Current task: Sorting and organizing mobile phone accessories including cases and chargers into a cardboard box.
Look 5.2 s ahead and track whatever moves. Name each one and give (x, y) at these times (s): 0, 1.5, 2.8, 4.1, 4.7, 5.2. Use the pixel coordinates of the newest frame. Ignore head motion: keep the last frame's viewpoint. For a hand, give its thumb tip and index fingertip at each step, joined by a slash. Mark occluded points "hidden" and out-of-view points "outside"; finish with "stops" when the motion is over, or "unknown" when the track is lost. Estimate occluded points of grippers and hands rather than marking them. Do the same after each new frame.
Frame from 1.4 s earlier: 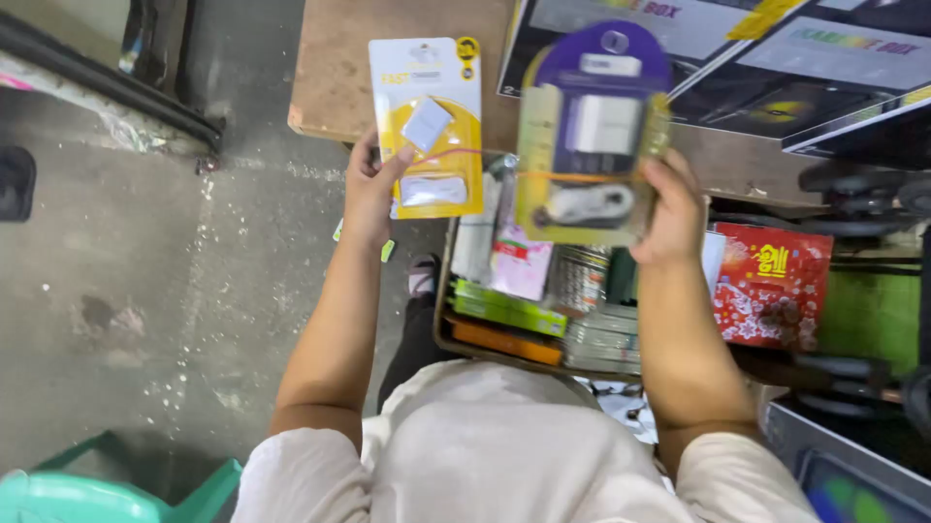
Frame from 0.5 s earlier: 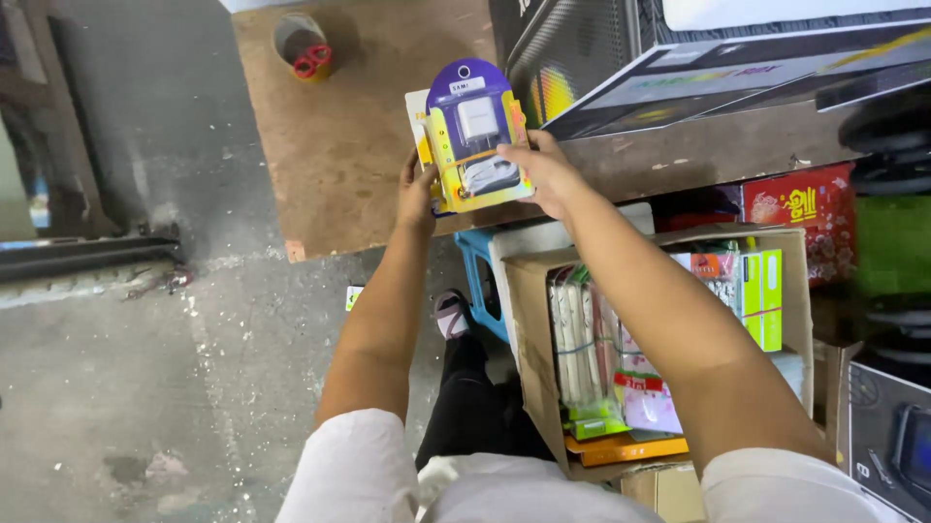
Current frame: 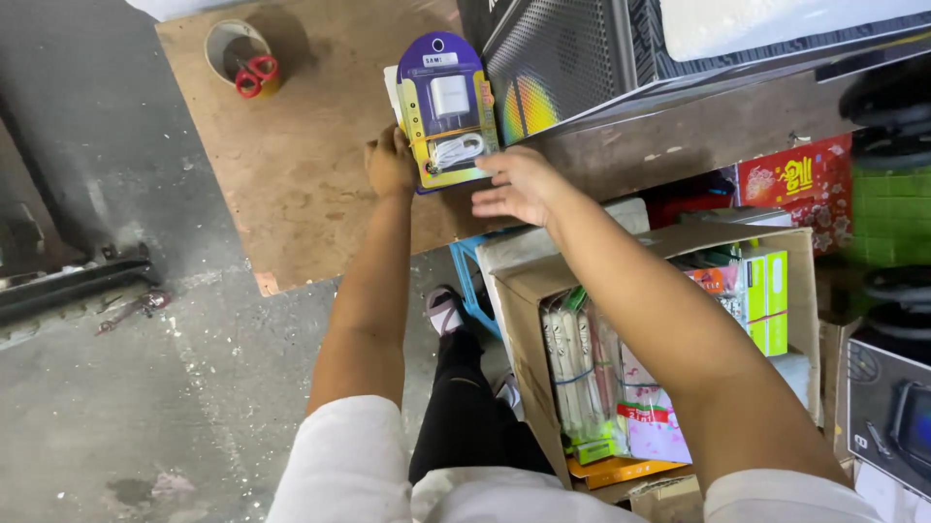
pink floral phone case bundle: (650, 407) (673, 392) (677, 449) (704, 390) (710, 398) (779, 421)
clear phone case bundle with yellow band: (708, 288) (685, 292) (649, 389) (726, 346) (734, 358) (796, 372)
pink phone case bundle with green band: (608, 370) (608, 370) hidden (595, 322) (638, 386) (746, 410)
left hand: (395, 130)/(391, 121) (684, 410)/(645, 366) (657, 410)/(597, 358) (615, 327)/(564, 301) (636, 384)/(587, 356) (738, 401)/(698, 359)
right hand: (479, 158)/(483, 159) (682, 356)/(681, 339) (661, 499)/(690, 466) (773, 376)/(721, 338) (779, 387)/(724, 347) (842, 405)/(777, 363)

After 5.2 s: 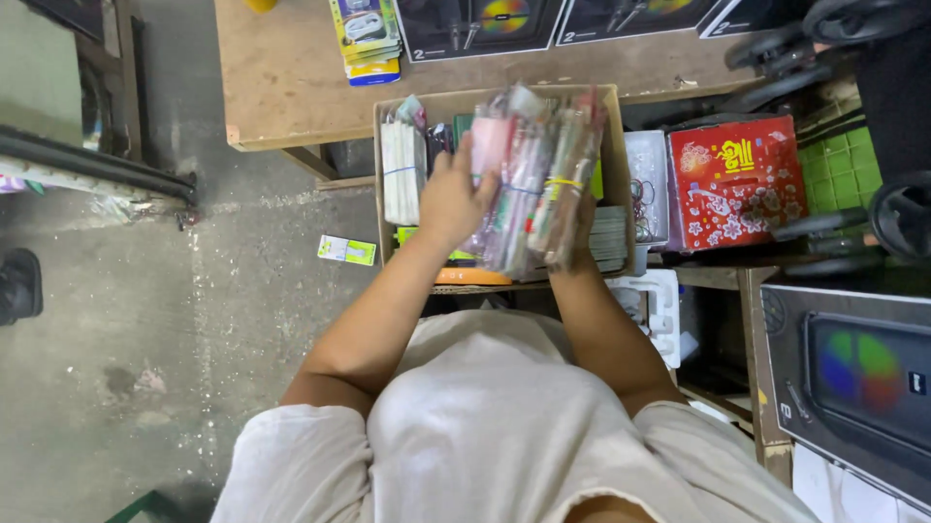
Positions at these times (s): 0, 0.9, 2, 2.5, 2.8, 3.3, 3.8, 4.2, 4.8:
pink floral phone case bundle: (521, 186) (554, 192) (260, 81) (292, 55) (302, 45) (350, 134) (343, 107) stops
clear phone case bundle with yellow band: (567, 182) (602, 191) (262, 49) (302, 31) (318, 35) (398, 114) (378, 68) stops
pink phone case bundle with green band: (489, 167) (505, 184) (205, 51) (247, 27) (265, 40) (307, 44) (292, 21) stops
white phone case bundle with blue band: (403, 170) (417, 151) (140, 14) outside outside outside outside outside hidden
left hand: (494, 174)/(462, 135) (440, 184)/(390, 137) (199, 73)/(223, 72) (245, 48)/(268, 71) (272, 80)/(256, 62) (303, 70)/(300, 65) (302, 119)/(299, 122) (367, 116)/(332, 64) (477, 186)/(451, 138)
right hand: (586, 190)/(545, 166) (587, 172)/(541, 159) (230, 20)/(236, 39) outside/(278, 9) (321, 32)/(314, 26) (400, 106)/(396, 108) (365, 80)/(375, 82) (444, 92)/(467, 59) (468, 202)/(497, 156)

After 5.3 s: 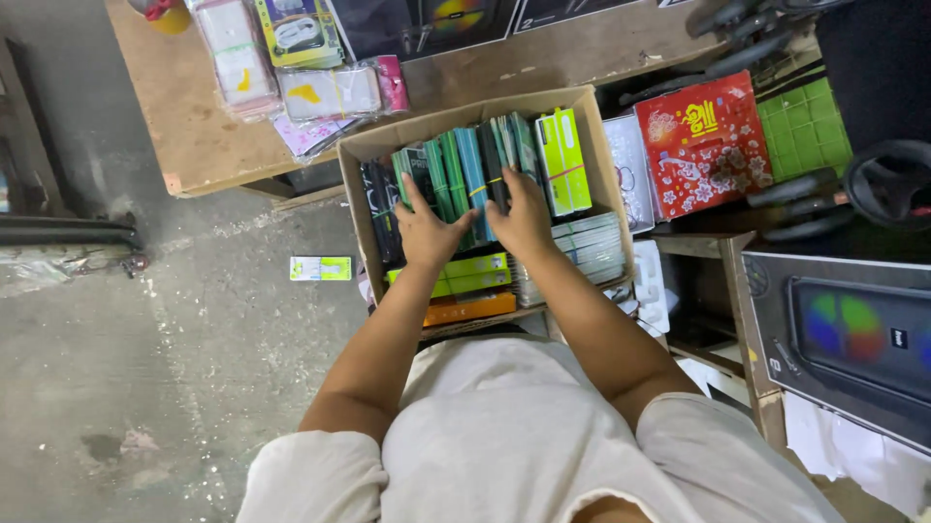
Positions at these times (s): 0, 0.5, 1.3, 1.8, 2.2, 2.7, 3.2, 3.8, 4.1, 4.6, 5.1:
green privacy glass pack bundle: (432, 182) (430, 175) (392, 202) (421, 199) (388, 223) (335, 233) (185, 219) (136, 126) (155, 101) (192, 121) (192, 121)
black and blue privacy glass bundle: (480, 171) (477, 162) (487, 170) (452, 158) (417, 222) (360, 218) (207, 205) (147, 117) (161, 88) (152, 74) (152, 74)
left hand: (475, 217)/(398, 173) (459, 213)/(393, 162) (369, 247)/(381, 198) (428, 229)/(373, 172) (413, 228)/(397, 190) (330, 216)/(315, 178) (175, 212)/(212, 202) (146, 122)/(161, 110) (169, 91)/(177, 88) (175, 127)/(139, 123) (367, 189)/(335, 147)
right hand: (491, 204)/(508, 164) (475, 227)/(479, 183) (499, 217)/(502, 152) (466, 214)/(473, 144) (429, 216)/(445, 152) (392, 190)/(378, 182) (203, 180)/(217, 155) (150, 101)/(169, 84) (159, 87)/(186, 53) (259, 147)/(255, 125) (518, 176)/(534, 139)

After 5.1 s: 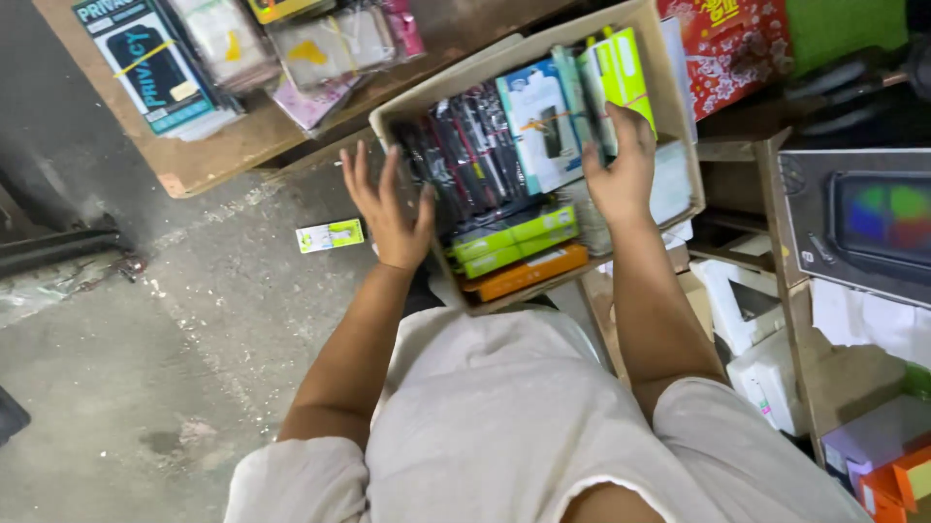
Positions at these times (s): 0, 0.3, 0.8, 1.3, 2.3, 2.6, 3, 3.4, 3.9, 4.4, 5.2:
teal ceramic screen protector packs: (543, 125) (543, 125) (511, 111) (491, 134) (217, 113) (192, 40) (204, 63) stops
lime and white USB cable boxes: (618, 84) (601, 85) (561, 101) (561, 117) (267, 61) outside outside outside stops
orange and lime earphone boxes: (518, 254) (518, 254) (518, 254) (518, 254) (518, 254) (518, 254) (518, 254) (518, 254) (518, 254) (491, 258) (480, 265)
white tempered glass pack bundle: (647, 192) (647, 192) (647, 192) (647, 192) (647, 192) (647, 192) (647, 192) (647, 192) (647, 192) (590, 208) (582, 204)
left hand: (427, 188)/(393, 150) (512, 167)/(479, 136) (545, 142)/(506, 131) (531, 175)/(508, 145) (223, 145)/(163, 116) (245, 97)/(155, 27) (271, 116)/(201, 55) (352, 194)/(285, 146) (524, 315)/(537, 223) (527, 286)/(524, 223) (504, 293)/(510, 218)
right hand: (589, 146)/(610, 105) (599, 134)/(640, 79) (578, 126)/(580, 98) (575, 157)/(564, 119) (277, 66)/(285, 58) (266, 38)/outside (288, 66)/outside (509, 99)/(512, 62) (590, 273)/(564, 193) (579, 260)/(553, 194) (615, 238)/(581, 181)

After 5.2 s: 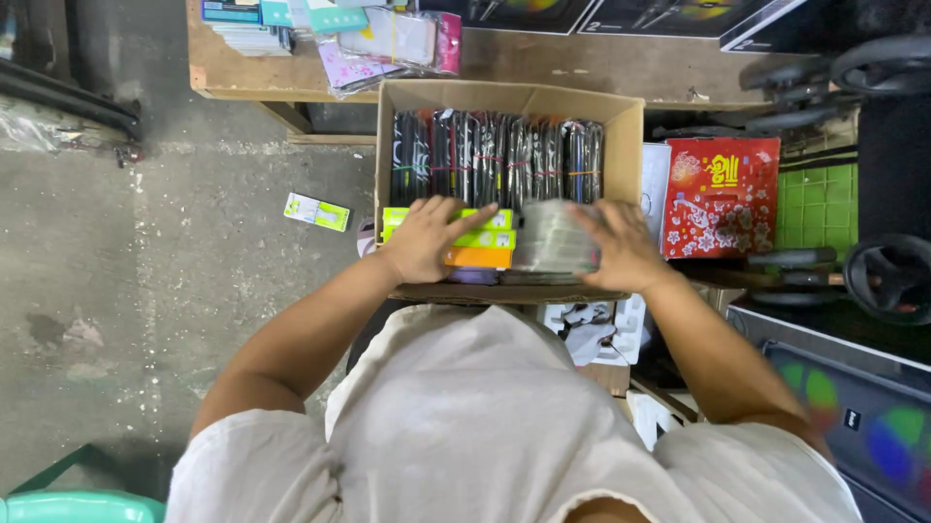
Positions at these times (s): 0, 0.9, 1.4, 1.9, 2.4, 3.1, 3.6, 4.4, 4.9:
orange and lime earphone boxes: (454, 237) (214, 79) outside outside outside outside stops
white tempered glass pack bundle: (564, 238) (326, 65) outside outside outside outside stops
white heart-print phone case bundle: hidden (528, 226) (528, 226) (528, 226) (528, 226) (528, 226) (528, 226) (527, 239) (545, 192)
left hand: (465, 275)/(497, 203) (210, 68)/(205, 45) outside outside outside (273, 14)/outside (449, 261)/(471, 219) (453, 256)/(478, 215) (492, 253)/(483, 188)
right hand: (582, 277)/(571, 206) (356, 75)/(342, 76) outside outside outside (491, 149)/(512, 122) (519, 264)/(515, 205) (526, 269)/(525, 219) (569, 231)/(571, 162)

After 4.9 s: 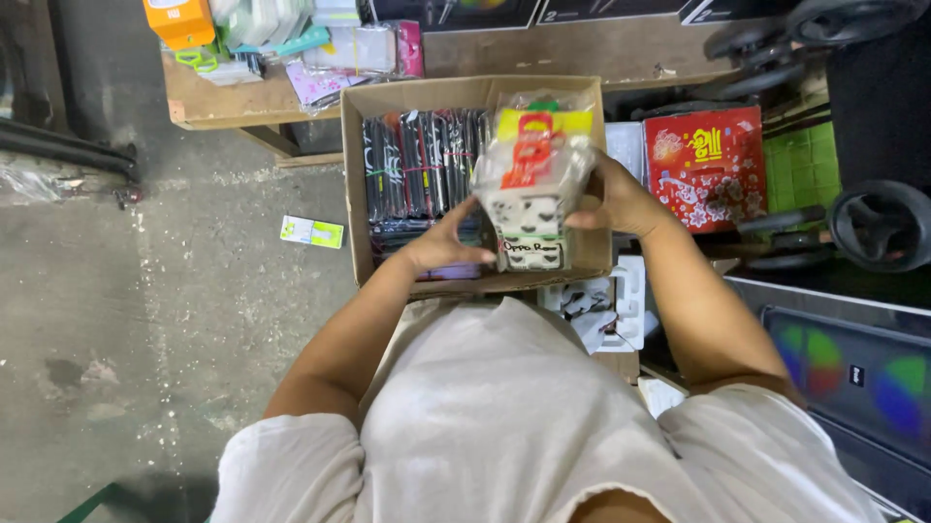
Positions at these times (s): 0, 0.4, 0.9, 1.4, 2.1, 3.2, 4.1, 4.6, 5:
white heart-print phone case bundle: (532, 189) (507, 174) (531, 144) (532, 143) (532, 138) (534, 140) (466, 164) (439, 210) (437, 211)
blue and green phone case bundle: (412, 235) (412, 235) (405, 236) (412, 233) (450, 230) (449, 159) (403, 176) (379, 188) (376, 200)
left hand: (490, 259)/(475, 194) (475, 188)/(465, 175) (459, 281)/(472, 212) (454, 259)/(469, 217) (452, 250)/(461, 227) (469, 190)/(431, 151) (435, 184)/(419, 176) (398, 215)/(417, 210) (384, 197)/(392, 183)
right hand: (563, 227)/(558, 157) (517, 185)/(509, 160) (506, 182)/(542, 118) (505, 181)/(544, 119) (506, 183)/(541, 119) (508, 188)/(550, 117) (476, 173)/(490, 142) (456, 213)/(458, 196) (468, 215)/(444, 206)

